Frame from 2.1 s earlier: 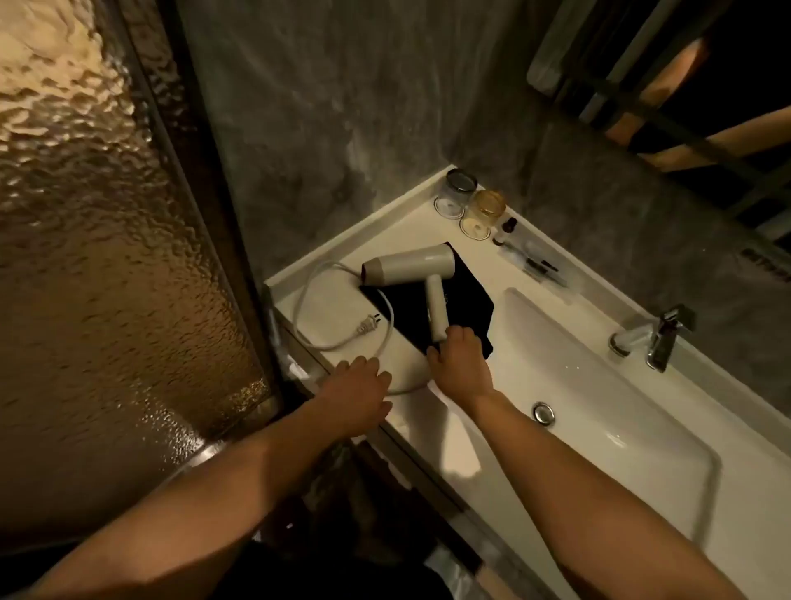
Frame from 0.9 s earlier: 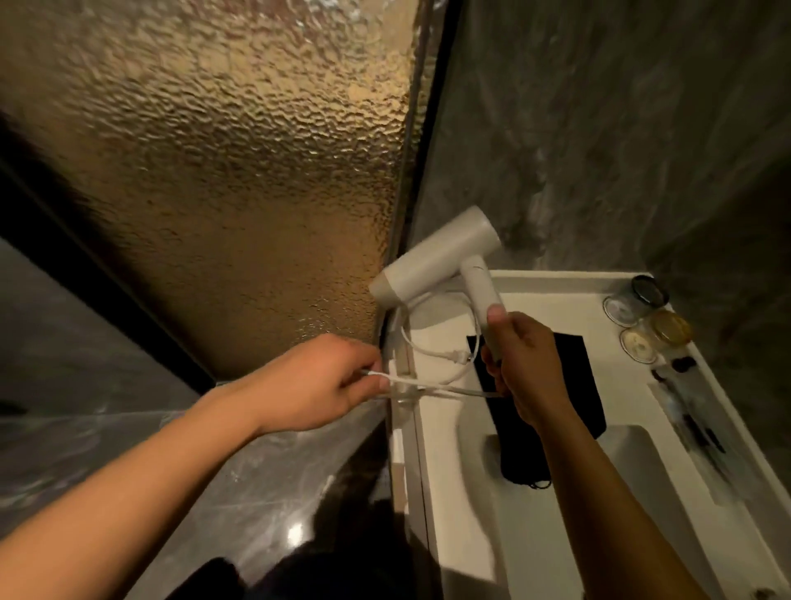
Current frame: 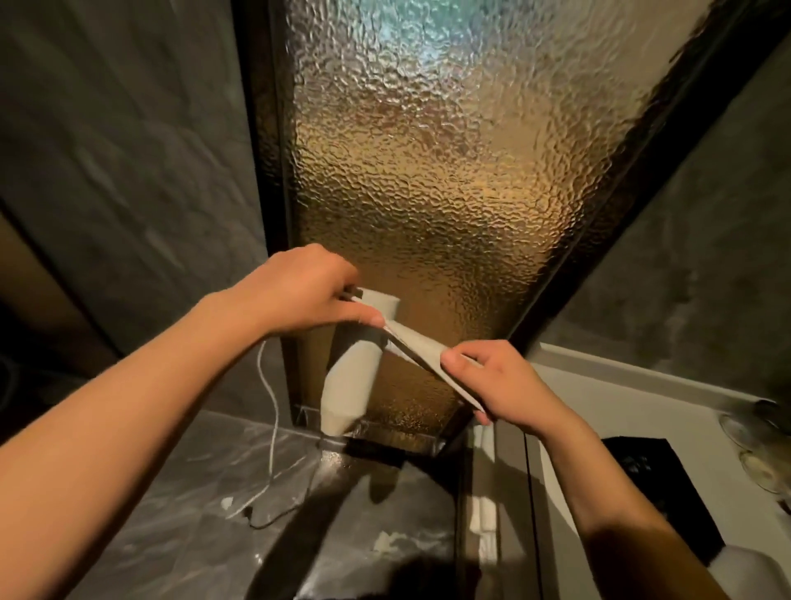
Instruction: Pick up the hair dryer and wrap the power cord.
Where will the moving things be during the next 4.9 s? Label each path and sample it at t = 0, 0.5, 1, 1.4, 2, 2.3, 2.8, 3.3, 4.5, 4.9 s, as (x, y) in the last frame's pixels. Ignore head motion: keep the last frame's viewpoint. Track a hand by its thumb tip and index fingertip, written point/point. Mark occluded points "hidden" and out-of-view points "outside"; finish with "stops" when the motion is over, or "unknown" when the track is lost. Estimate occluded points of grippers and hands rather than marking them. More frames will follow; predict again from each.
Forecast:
white hair dryer with cord: (368, 346) (262, 317) (248, 338) (190, 443) (201, 251) (242, 287) (197, 423) (251, 221) (281, 192) (250, 345)
right hand: (440, 350)/(450, 384) (361, 329)/(341, 366) (298, 337)/(313, 364) (254, 377)/(288, 397) (300, 267)/(286, 300) (291, 299)/(299, 313) (279, 334)/(276, 358) (313, 245)/(307, 262) (348, 227)/(339, 235) (302, 320)/(325, 334)

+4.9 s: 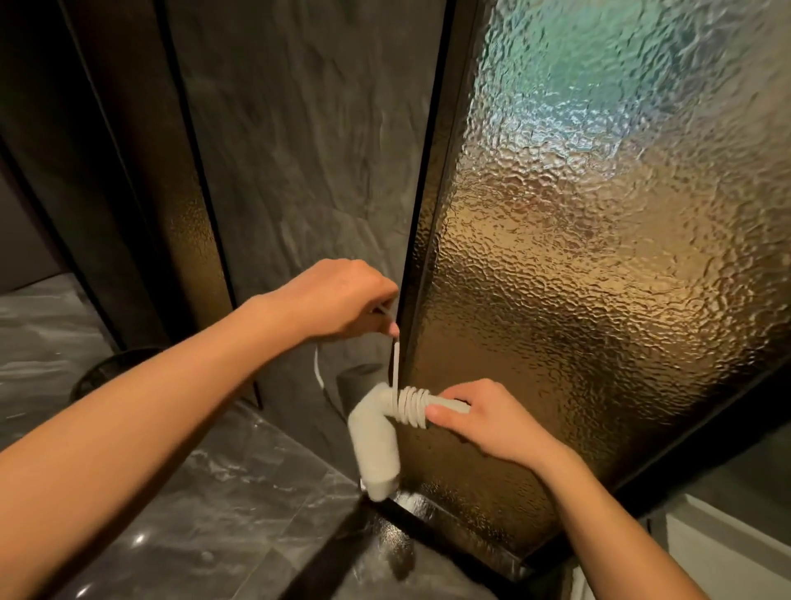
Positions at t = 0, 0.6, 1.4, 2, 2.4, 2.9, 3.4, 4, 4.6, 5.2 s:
white hair dryer with cord: (379, 421) (417, 295) (385, 481) (422, 300) (428, 339) (354, 436) (444, 314) (377, 464) (445, 327) (398, 436)
left hand: (400, 327)/(369, 304) (411, 374)/(402, 406) (430, 362)/(384, 317) (441, 370)/(418, 407) (426, 371)/(418, 363) (438, 337)/(389, 331) (464, 393)/(429, 408) (447, 360)/(408, 340) (460, 411)/(447, 425) (479, 421)/(482, 396)
right hand: (427, 407)/(443, 425) (501, 333)/(472, 341) (449, 438)/(448, 449) (489, 334)/(472, 351) (449, 365)/(464, 381) (455, 400)/(439, 415) (487, 340)/(491, 364) (449, 424)/(458, 435) (510, 363)/(491, 385) (454, 436)/(474, 445)

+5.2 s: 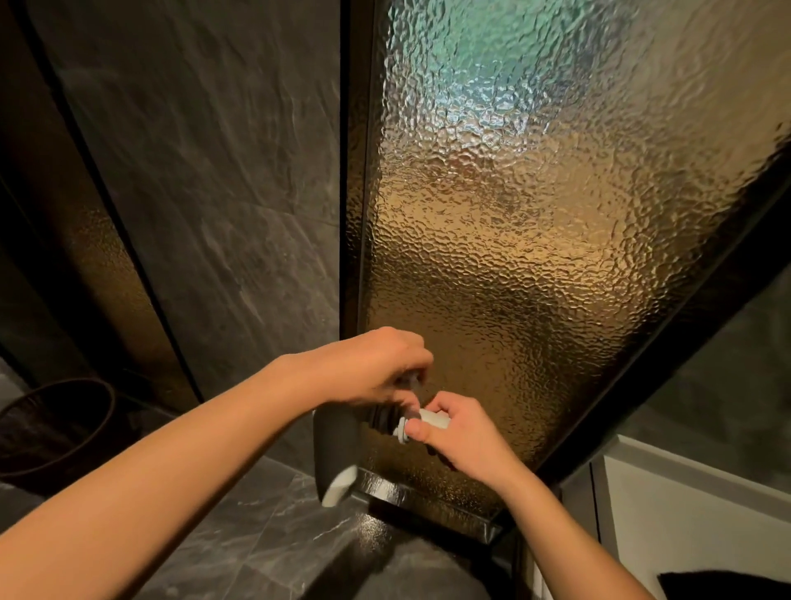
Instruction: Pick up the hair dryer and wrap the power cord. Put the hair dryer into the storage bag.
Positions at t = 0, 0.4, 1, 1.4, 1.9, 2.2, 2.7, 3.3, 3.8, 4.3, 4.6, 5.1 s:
white hair dryer with cord: (346, 433) (353, 434) (523, 473) outside outside outside outside outside outside outside outside outside
black drawstring storage bag: (723, 588) (723, 588) (723, 588) (723, 588) outside outside outside outside outside outside outside outside
left hand: (423, 405)/(425, 379) (466, 424)/(481, 392) (475, 433)/(480, 431) (573, 552)/(575, 557) outside outside (689, 570)/(711, 538) outside outside outside outside outside
right hand: (402, 422)/(424, 428) (417, 431)/(424, 441) (576, 533)/(556, 561) outside outside outside outside outside outside outside outside outside

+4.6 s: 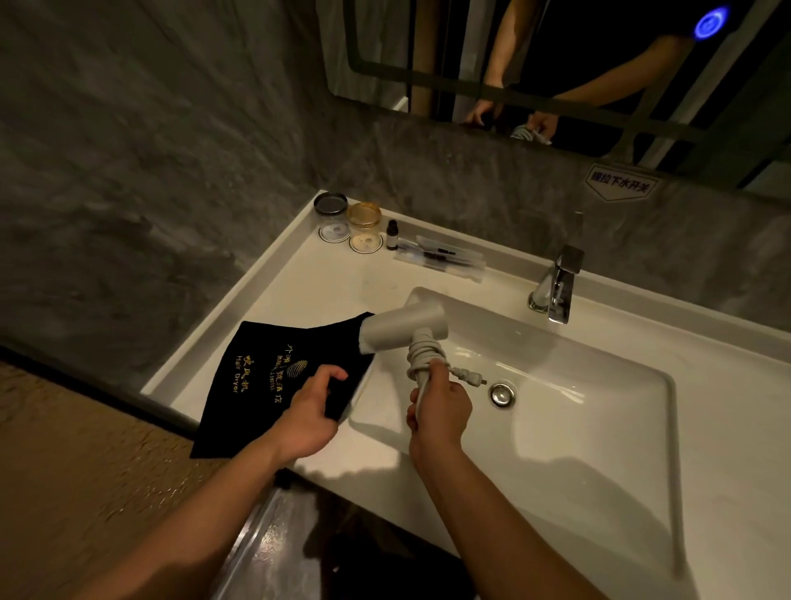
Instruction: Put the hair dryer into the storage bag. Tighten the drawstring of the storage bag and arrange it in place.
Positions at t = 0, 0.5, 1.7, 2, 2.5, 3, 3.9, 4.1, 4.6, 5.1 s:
white hair dryer with cord: (410, 330) (395, 343) (359, 389) (345, 414) hidden hidden hidden hidden hidden hidden
black drawstring storage bag: (282, 384) (282, 391) (300, 383) (292, 386) (295, 388) (293, 394) (289, 348) (299, 352) stops
left hand: (329, 425)/(347, 380) (337, 381)/(329, 386) (336, 388)/(333, 385) (325, 407)/(321, 406) (354, 461)/(310, 461) (318, 472)/(307, 474) (186, 361)/(200, 344) (200, 342)/(217, 340) (178, 322)/(215, 330) (167, 290)/(190, 307)
right hand: (435, 362)/(417, 385) (416, 376)/(407, 392) (352, 381)/(347, 399) (342, 403)/(335, 404) (373, 399)/(384, 383) (376, 399)/(376, 382) (351, 272)/(339, 274) (352, 280)/(337, 280) (380, 281)/(364, 285) (382, 258)/(387, 238)

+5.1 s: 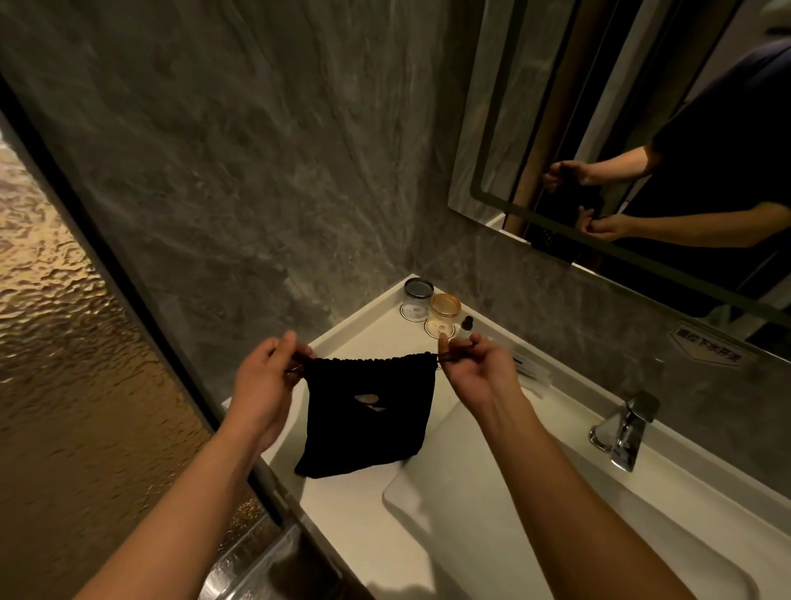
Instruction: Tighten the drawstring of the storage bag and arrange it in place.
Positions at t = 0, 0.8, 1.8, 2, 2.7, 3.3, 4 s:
black drawstring storage bag: (367, 412) (367, 417) (377, 485) (375, 493) (372, 492) (471, 563) outside
left hand: (291, 332)/(303, 350) (340, 383)/(312, 384) (376, 470)/(358, 494) (367, 483)/(362, 498) (353, 465)/(335, 467) (443, 519)/(448, 501) outside
right hand: (461, 354)/(471, 337) (426, 356)/(456, 381) (409, 444)/(416, 460) (392, 457)/(434, 473) (405, 473)/(388, 471) (526, 562)/(515, 545) outside

